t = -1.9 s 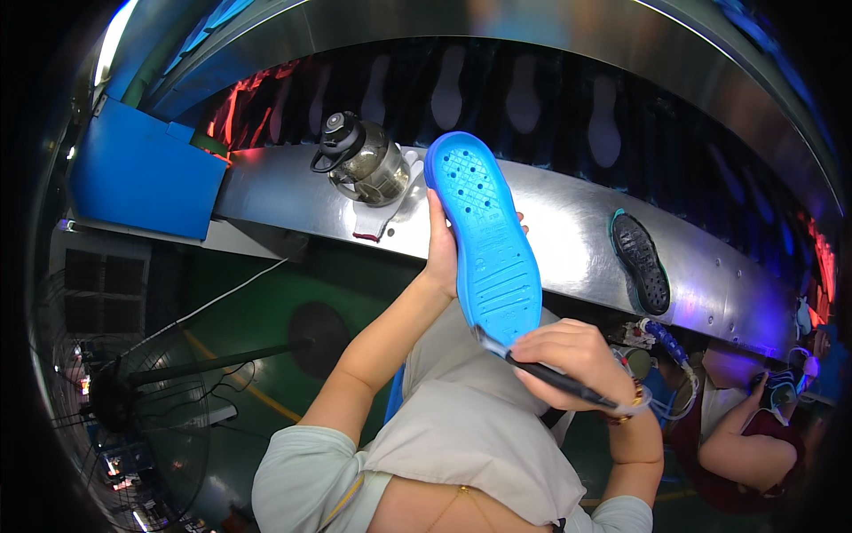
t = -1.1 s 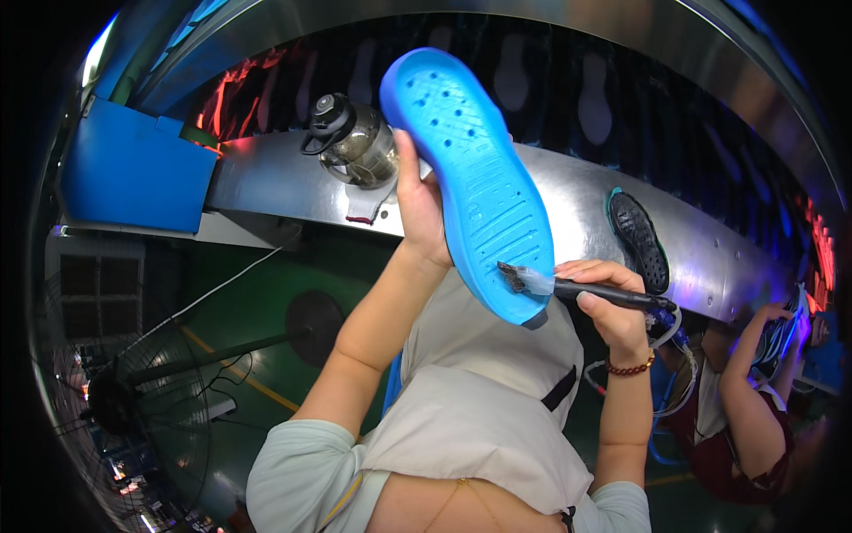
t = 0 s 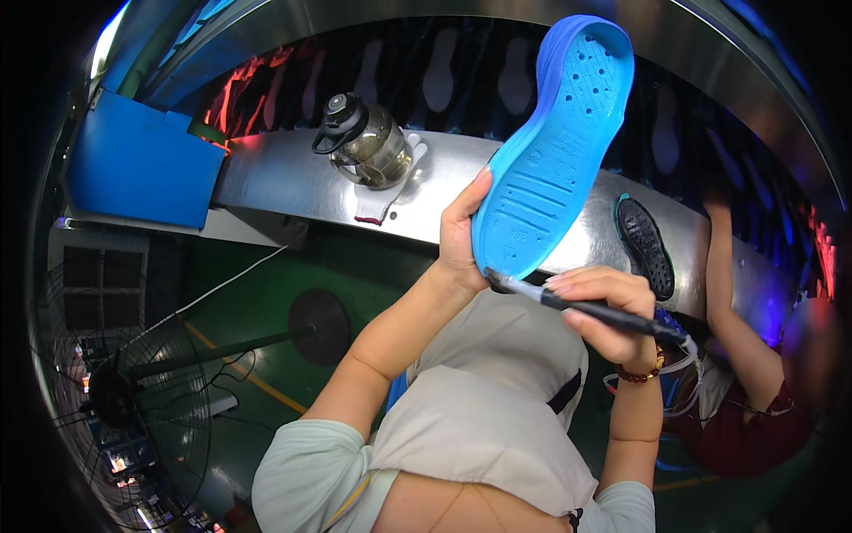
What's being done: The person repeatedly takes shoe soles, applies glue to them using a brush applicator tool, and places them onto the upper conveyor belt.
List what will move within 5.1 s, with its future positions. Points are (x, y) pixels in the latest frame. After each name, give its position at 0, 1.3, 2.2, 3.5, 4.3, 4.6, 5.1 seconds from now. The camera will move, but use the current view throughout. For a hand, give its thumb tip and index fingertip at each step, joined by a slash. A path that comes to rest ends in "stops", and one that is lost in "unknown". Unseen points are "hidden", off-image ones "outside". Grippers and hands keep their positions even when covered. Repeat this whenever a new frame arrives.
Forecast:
blue shoe sole: (559, 149) (543, 260) (499, 77) outside hidden hidden hidden
blue shoe sole: hidden hidden outside outside (559, 240) (542, 232) (552, 245)
black glue brush applicator with hose: (579, 305) (621, 305) (656, 266) (653, 289) (621, 215) (568, 232) (597, 257)
left hand: (470, 165)/(533, 160) (513, 232)/(527, 246) (370, 104)/(458, 79) outside (494, 191)/(578, 209) (487, 192)/(547, 196) (489, 194)/(564, 211)
right hand: (566, 311)/(561, 292) (605, 311)/(599, 293) (664, 268)/(655, 255) (645, 276)/(644, 262) (619, 215)/(612, 200) (553, 228)/(555, 210) (577, 263)/(571, 244)

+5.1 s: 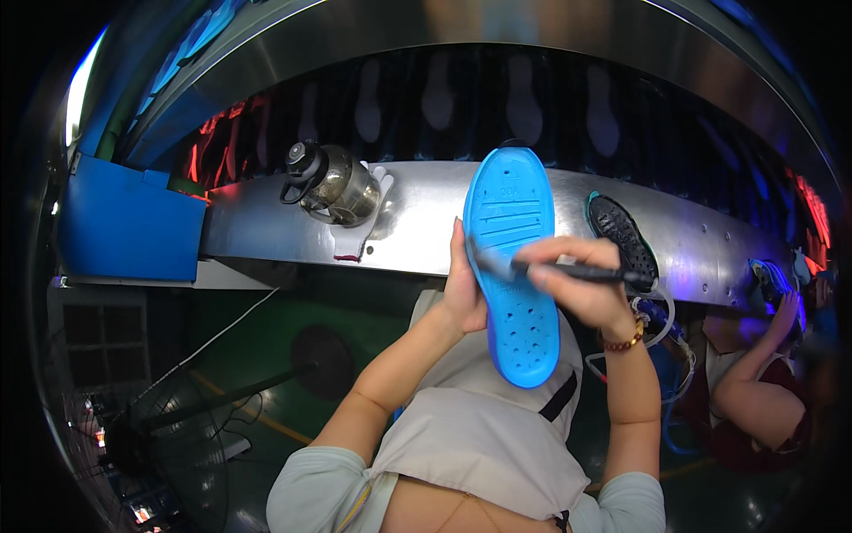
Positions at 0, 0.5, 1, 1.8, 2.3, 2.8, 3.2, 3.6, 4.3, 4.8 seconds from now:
blue shoe sole: (514, 264) (477, 234) (441, 218) (534, 211) (531, 294) (514, 290) (482, 270) (488, 254) (440, 223) (511, 184)
black glue brush applicator with hose: (559, 270) (576, 279) (568, 332) (558, 340) (563, 355) (591, 314) (592, 343) (558, 277) (546, 330) (537, 338)
left hand: (449, 222)/(528, 225) (401, 223)/(499, 204) (360, 208)/(463, 179) (448, 231)/(504, 216) (503, 284)/(523, 282) (455, 258)/(488, 269) (384, 218)/(447, 233) (429, 210)/(507, 209) (366, 198)/(454, 172) (432, 223)/(488, 202)
right hand: (539, 280)/(531, 261) (548, 301)/(542, 284) (552, 338)/(545, 320) (549, 344)/(543, 321) (553, 365)/(541, 353) (571, 338)/(563, 324) (579, 357)/(573, 339) (536, 286)/(534, 268) (532, 341)/(526, 325) (529, 348)/(528, 325)

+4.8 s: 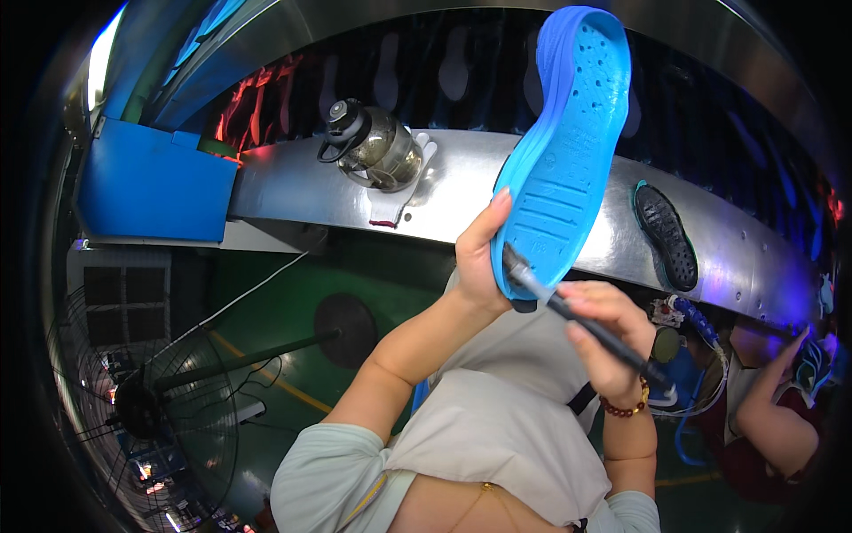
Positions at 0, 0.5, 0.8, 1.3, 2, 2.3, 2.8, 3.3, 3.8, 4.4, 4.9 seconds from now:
blue shoe sole: (564, 157) (574, 144) (594, 256) (559, 247) (516, 169) (481, 202) outside outside stops
black glue brush applicator with hose: (583, 321) (604, 336) (634, 340) (689, 292) (660, 310) (677, 294) (657, 296) (664, 276) (667, 238) (670, 242) (674, 249)
left hand: (483, 187)/(543, 170) (492, 163)/(550, 154) (570, 214)/(589, 234) (555, 220)/(562, 229) (503, 171)/(533, 182) (440, 205)/(484, 206) (240, 1)/outside (511, 227)/(502, 200) (501, 228)/(501, 207) stops
right hand: (573, 332)/(575, 306) (580, 340)/(574, 323) (609, 340)/(600, 328) (649, 299)/(641, 281) (615, 268)/(606, 255) (655, 272)/(650, 265) (659, 285)/(653, 272) (667, 276)/(654, 263) (666, 235)/(654, 230) (671, 244)/(647, 240) (658, 238)/(627, 242)

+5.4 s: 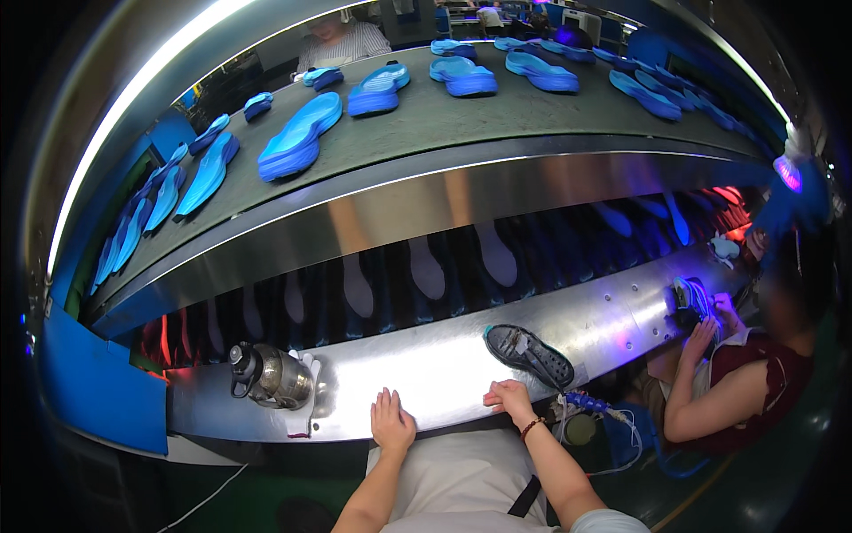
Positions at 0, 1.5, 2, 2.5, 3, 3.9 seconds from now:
left hand: (401, 413)/(395, 394) (394, 450)/(374, 451) (382, 450)/(377, 448) (337, 450)/(346, 444) (370, 505)/(374, 513) unknown
right hand: (492, 383)/(490, 390) (522, 443)/(527, 446) (448, 462)/(451, 461) (495, 447)/(494, 442) unknown

